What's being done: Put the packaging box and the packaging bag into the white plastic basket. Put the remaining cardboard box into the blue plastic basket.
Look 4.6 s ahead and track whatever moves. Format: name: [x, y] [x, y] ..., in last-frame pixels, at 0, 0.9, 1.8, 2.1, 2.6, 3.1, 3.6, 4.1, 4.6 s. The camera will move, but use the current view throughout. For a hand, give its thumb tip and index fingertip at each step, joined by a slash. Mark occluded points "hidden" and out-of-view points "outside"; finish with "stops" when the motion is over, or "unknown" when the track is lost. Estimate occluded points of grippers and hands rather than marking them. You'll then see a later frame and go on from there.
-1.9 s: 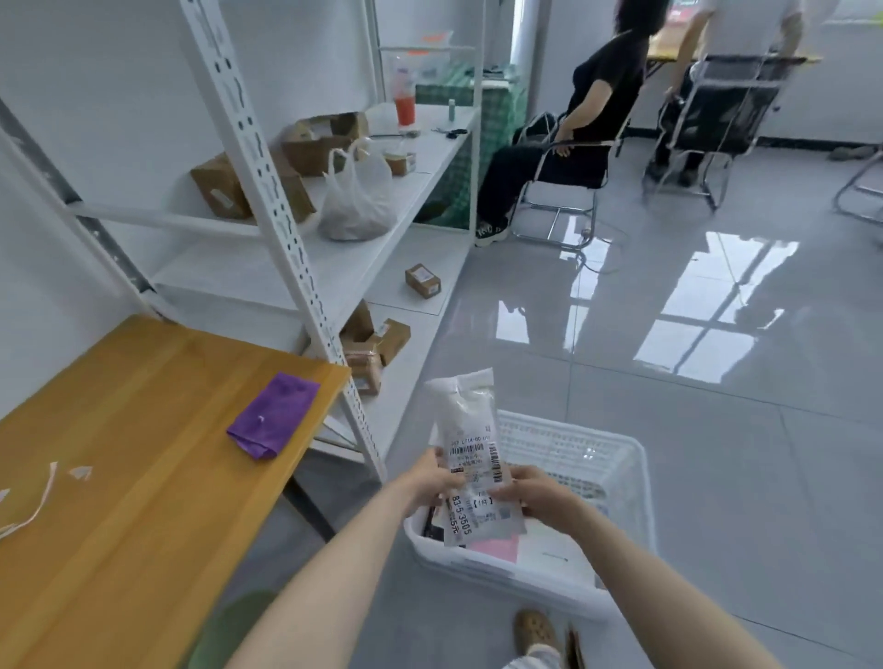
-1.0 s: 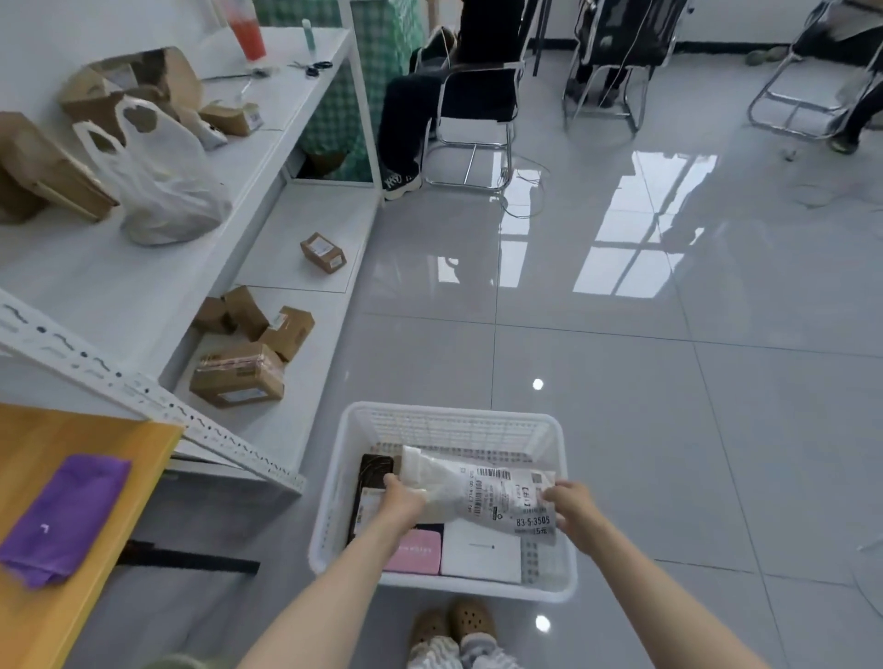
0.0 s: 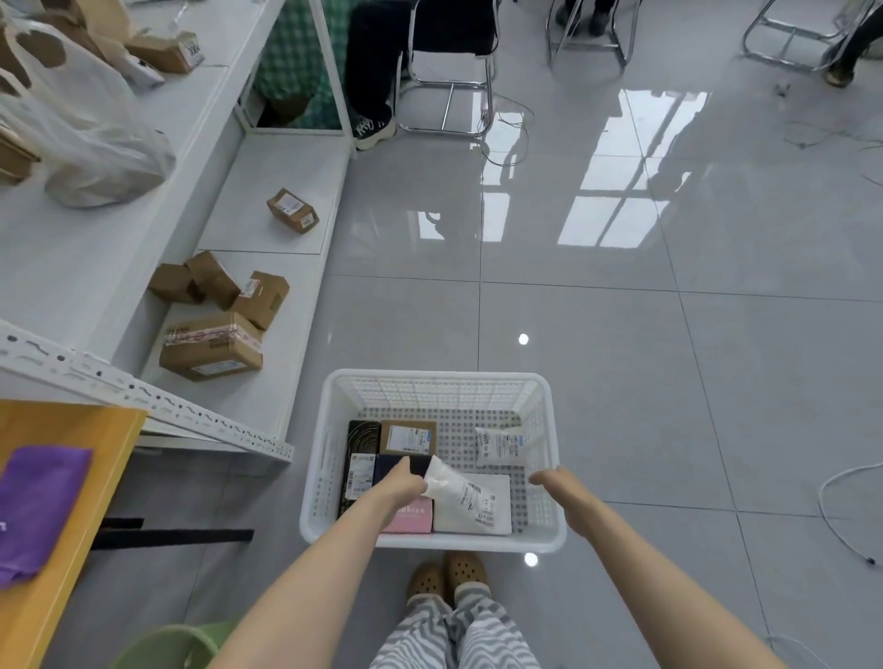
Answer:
white plastic packaging bag: [461, 494] [394, 594] hidden hidden hidden hidden hidden hidden hidden
left hand: [419, 484]/[403, 456] [133, 648]/[140, 611] outside unknown
right hand: [534, 484]/[535, 470] [261, 515]/[264, 503] outside outside unknown

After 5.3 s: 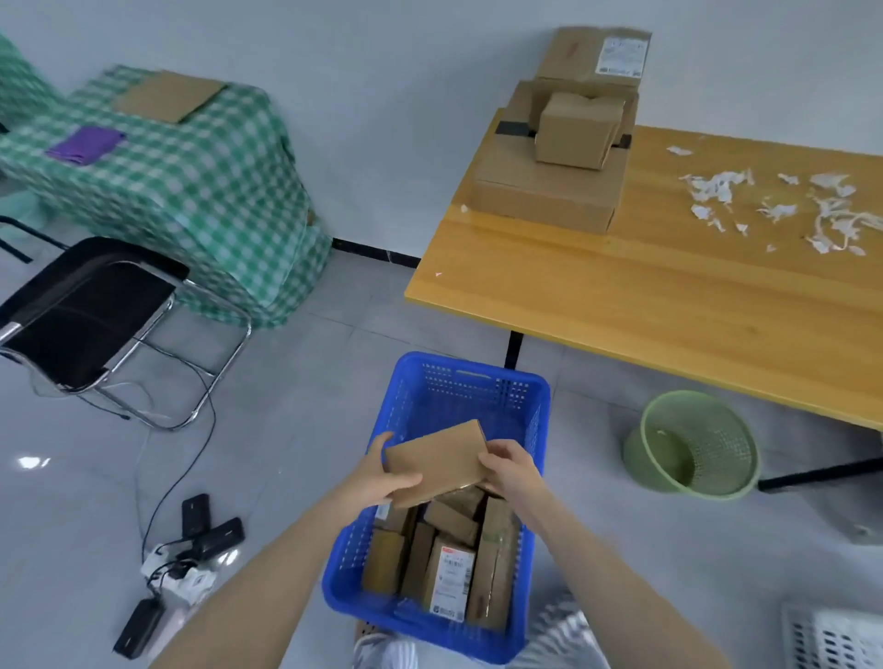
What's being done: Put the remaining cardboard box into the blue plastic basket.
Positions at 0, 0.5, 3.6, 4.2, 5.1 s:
small plain cardboard box: [437, 462] [401, 514] [406, 555] [416, 564] [416, 564]
left hand: [423, 476]/[397, 439] [425, 554]/[393, 532] [394, 548]/[402, 529] [433, 421]/[440, 422] [560, 272]/[549, 260]
right hand: [478, 454]/[480, 447] [415, 525]/[433, 495] [418, 561]/[419, 545] [504, 428]/[487, 410] [695, 244]/[671, 227]

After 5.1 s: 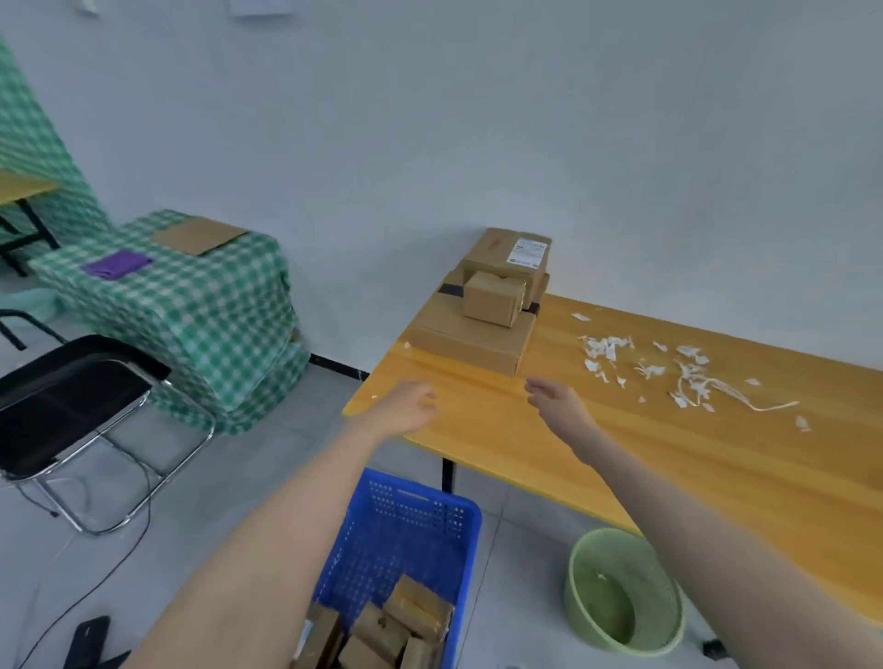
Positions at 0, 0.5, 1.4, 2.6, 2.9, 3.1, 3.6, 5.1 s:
small cardboard box with label marked 2: [494, 298] [494, 298] [496, 310] [435, 449] [448, 438] [446, 429] [393, 453] outside
left hand: [438, 402]/[437, 392] [468, 321]/[465, 305] [477, 273]/[472, 289] [429, 424]/[421, 407] [441, 424]/[405, 398] [455, 426]/[411, 413] [395, 445]/[378, 423] outside
right hand: [536, 391]/[526, 377] [530, 323]/[525, 307] [528, 289]/[520, 301] [453, 425]/[450, 452] [457, 422]/[455, 436] [458, 422]/[455, 429] [393, 447]/[399, 456] outside

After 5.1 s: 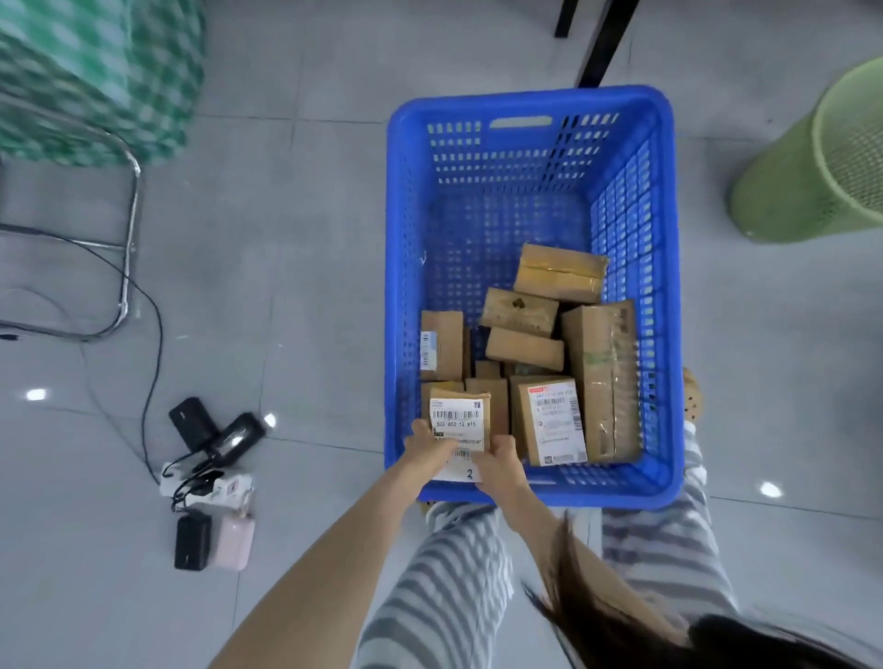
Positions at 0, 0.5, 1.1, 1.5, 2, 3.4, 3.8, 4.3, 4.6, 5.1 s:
small cardboard box with label marked 2: [458, 433] [437, 417] [436, 420] [437, 434] [437, 434] hidden hidden hidden hidden hidden
left hand: [447, 446]/[433, 429] [453, 444]/[430, 431] [444, 411]/[443, 414] [447, 328]/[425, 279] [446, 119]/outside unknown
right hand: [470, 455]/[475, 449] [445, 452]/[453, 434] [457, 428]/[469, 399] [513, 338]/[527, 274] [762, 103]/outside unknown

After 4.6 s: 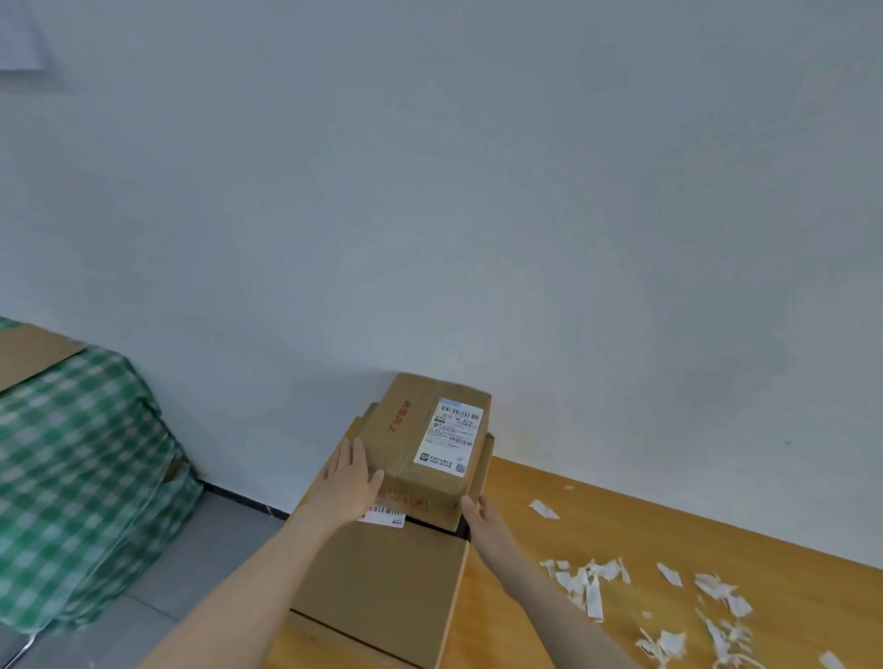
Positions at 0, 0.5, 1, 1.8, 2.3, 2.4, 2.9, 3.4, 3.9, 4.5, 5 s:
medium cardboard box with red print: [425, 446] [406, 474] [416, 533] outside outside stops
large flat cardboard box with black tape: [390, 552] [390, 552] [390, 552] [390, 552] [390, 552] [390, 552] [388, 523] [349, 521] [324, 635] outside outside
left hand: [377, 465]/[354, 434] [353, 491]/[345, 498] [347, 567]/[339, 552] outside [364, 654]/outside [337, 645]/[351, 623] [283, 590]/[268, 562] [235, 583]/[220, 608] outside outside outside
right hand: [462, 494]/[481, 489] [457, 499]/[460, 504] [476, 584]/[480, 597] outside [533, 662]/[540, 623] [500, 624]/[512, 589] [421, 580]/[458, 558] [408, 558]/[434, 560] outside/[448, 639] outside outside

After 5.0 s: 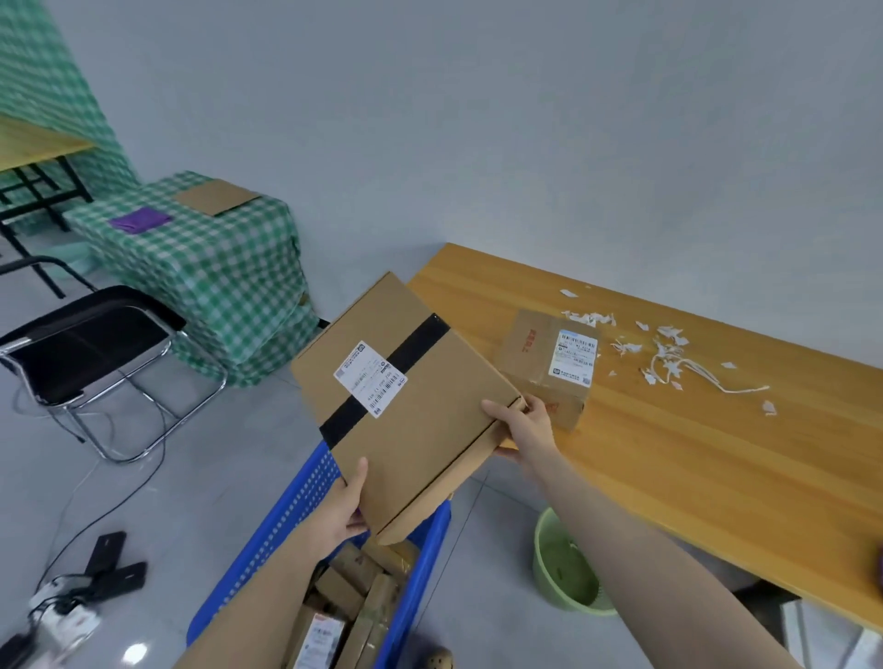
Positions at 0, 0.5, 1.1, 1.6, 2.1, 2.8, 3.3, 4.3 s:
large flat cardboard box with black tape: [403, 401] [370, 497] [247, 468] [305, 450] [324, 457] [333, 497] [356, 480] [365, 479]
left hand: [368, 459]/[358, 473] [282, 397]/[266, 409] [191, 399]/[196, 413] [261, 407]/[247, 411] [273, 431]/[263, 431] [281, 487]/[277, 475] [306, 473]/[309, 456] [319, 464]/[323, 446]
right hand: [482, 405]/[515, 394] [428, 475]/[459, 437] [314, 499]/[350, 457] [376, 485]/[395, 448] [385, 509]/[405, 487] [400, 540]/[404, 531] [415, 512]/[419, 502] [422, 502]/[437, 501]

